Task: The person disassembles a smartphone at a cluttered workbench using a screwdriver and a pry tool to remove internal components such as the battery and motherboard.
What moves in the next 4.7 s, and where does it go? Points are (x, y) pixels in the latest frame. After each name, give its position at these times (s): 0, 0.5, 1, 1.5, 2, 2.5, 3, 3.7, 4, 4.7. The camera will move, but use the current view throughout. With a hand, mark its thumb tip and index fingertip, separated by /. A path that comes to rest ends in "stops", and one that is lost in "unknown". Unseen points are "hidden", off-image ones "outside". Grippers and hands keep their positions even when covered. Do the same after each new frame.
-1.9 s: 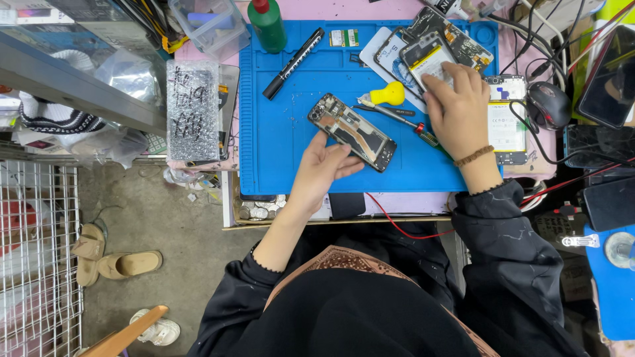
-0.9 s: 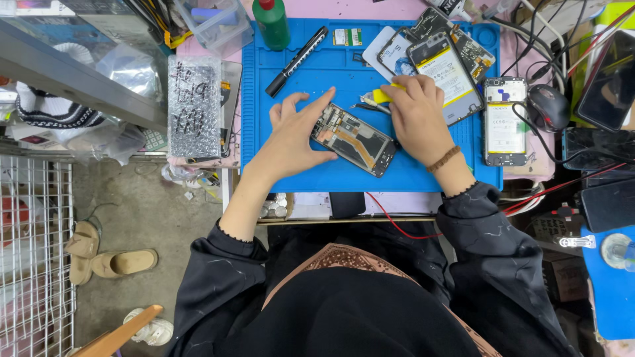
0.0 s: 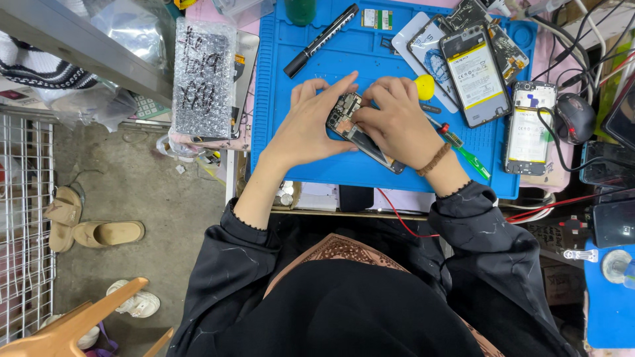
opened smartphone with exposed motherboard and orange flex cable: (365, 134) (367, 133) (368, 131) (371, 132) (369, 132) (367, 134) (369, 136) (376, 137) (381, 115) (377, 121)
left hand: (354, 151)/(357, 73) (353, 151)/(356, 73) (352, 152)/(356, 73) (351, 151)/(353, 74) (349, 153)/(352, 75) (351, 152)/(349, 75) (352, 154)/(357, 90) (357, 156)/(367, 97) (368, 142)/(352, 66) (374, 133)/(379, 121)
right hand: (362, 127)/(356, 120) (359, 125)/(361, 116) (361, 122)/(360, 118) (362, 124)/(365, 120) (358, 127)/(361, 125) (361, 131)/(361, 124) (374, 130)/(369, 122) (399, 116)/(390, 91) (404, 115)/(402, 87) (394, 100)/(389, 90)

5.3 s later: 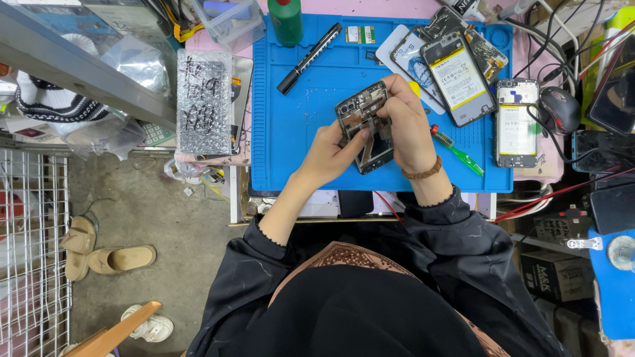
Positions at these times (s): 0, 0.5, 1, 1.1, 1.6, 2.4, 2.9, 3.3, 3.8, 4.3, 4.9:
right hand: (384, 108)/(378, 97) (390, 109)/(382, 95) (392, 111)/(384, 96) (394, 108)/(385, 94) (389, 100)/(380, 92) (382, 122)/(380, 106) (384, 126)/(383, 118) (395, 117)/(410, 102) (544, 251)/(541, 240) outside outside

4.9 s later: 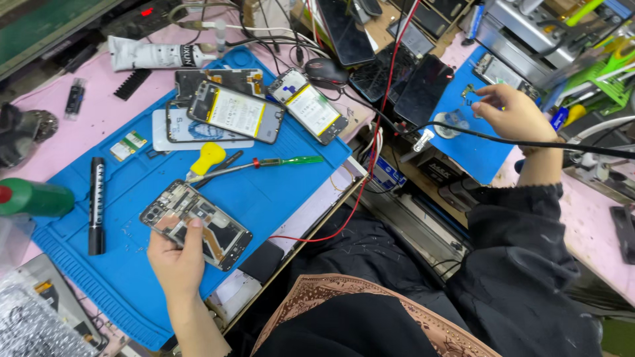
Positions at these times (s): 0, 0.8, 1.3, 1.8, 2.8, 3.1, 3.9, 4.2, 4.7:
opened smartphone with exposed motherboard and orange flex cable: (195, 225) (193, 222) (190, 223) (190, 223) (187, 219) (188, 222) (185, 213) (179, 208) (181, 215)
left hand: (196, 217)/(186, 210) (192, 214)/(180, 205) (189, 213)/(178, 205) (188, 215)/(175, 205) (185, 214)/(171, 214) (185, 200)/(170, 196) (180, 207)/(171, 197) (174, 203)/(166, 196) (174, 206)/(165, 196)
right hand: (474, 107)/(476, 94) (619, 124)/(611, 118) (586, 60)/(593, 43) (621, 100)/outside (452, 153)/(461, 145) (448, 146)/(459, 144) (446, 149)/(458, 135) (445, 148)/(457, 134) (442, 148)/(453, 141)

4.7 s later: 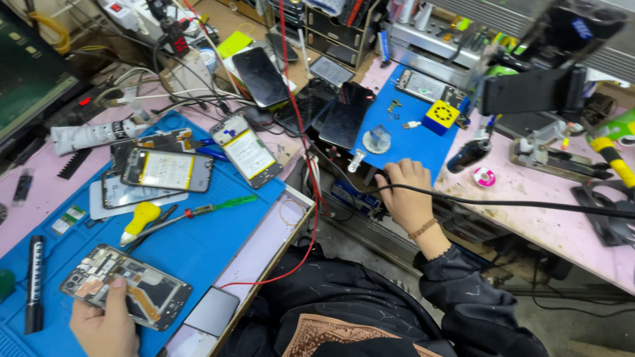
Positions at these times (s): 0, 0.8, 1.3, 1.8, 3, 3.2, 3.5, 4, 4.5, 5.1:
opened smartphone with exposed motherboard and orange flex cable: (126, 287) (126, 288) (118, 302) (122, 311) (114, 303) (114, 304) (123, 302) stops
left hand: (117, 278)/(108, 270) (119, 282)/(108, 274) (106, 289)/(99, 286) (114, 303)/(108, 297) (118, 300)/(108, 286) (106, 298)/(102, 284) (112, 295)/(116, 288) (111, 293)/(115, 286) stops
right hand: (378, 178)/(386, 170) outside outside (207, 242)/(193, 227) (121, 284)/(93, 279) (124, 288)/(100, 284) (127, 284)/(114, 280) (133, 276)/(121, 274) (124, 283)/(97, 277) (128, 282)/(118, 277)

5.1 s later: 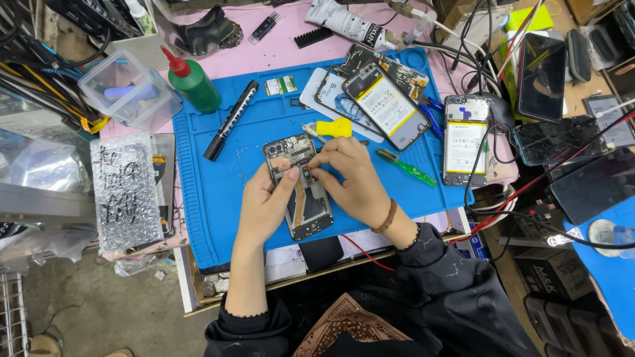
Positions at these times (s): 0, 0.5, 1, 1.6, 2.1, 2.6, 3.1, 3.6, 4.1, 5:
opened smartphone with exposed motherboard and orange flex cable: (299, 186) (302, 183) (305, 174) (306, 178) (309, 177) (317, 178) (320, 184) (307, 189) stops
left hand: (294, 170)/(297, 163) (294, 163)/(297, 158) (309, 173)/(307, 158) (311, 176)/(310, 167) (302, 169)/(299, 165) (307, 167)/(306, 166) (311, 169)/(310, 162) (310, 187)/(302, 166) (309, 187)/(301, 164) (315, 192)/(300, 158)
right hand: (314, 174)/(313, 166) (323, 173)/(319, 165) (326, 169)/(322, 154) (325, 175)/(319, 161) (325, 172)/(326, 163) (332, 175)/(331, 164) (331, 178)/(328, 168) (322, 181)/(318, 174) (323, 180)/(321, 170) (329, 181)/(325, 170)

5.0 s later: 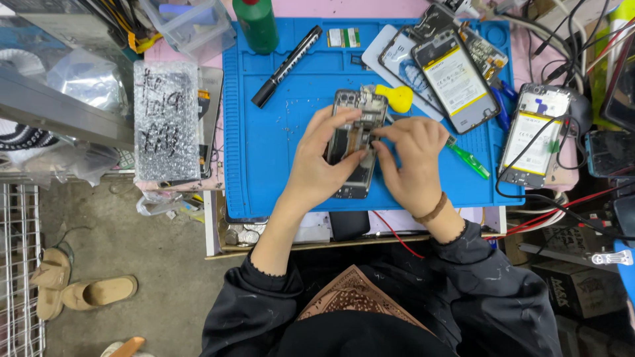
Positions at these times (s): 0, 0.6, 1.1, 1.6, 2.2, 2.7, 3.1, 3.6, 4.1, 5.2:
opened smartphone with exposed motherboard and orange flex cable: (354, 144) (310, 126) (302, 125) (317, 129) (319, 137) (320, 138) (326, 143) (323, 146) (332, 151) (341, 157)
left hand: (363, 154)/(358, 112) (311, 121)/(270, 97) (299, 116)/(298, 100) (304, 111)/(330, 95) (270, 107)/(328, 95) (314, 129)/(332, 101) (320, 137)/(327, 110) (332, 129)/(342, 118) (347, 139)/(344, 116) (352, 145)/(346, 112)
right hand: (379, 145)/(380, 131) (432, 140)/(431, 135) (399, 149)/(401, 143) (403, 135)/(399, 118) (393, 125)/(394, 116) (394, 130)/(391, 120) (346, 135)/(336, 116) (345, 146)/(340, 138) (352, 135)/(334, 97) (364, 144)/(343, 120)

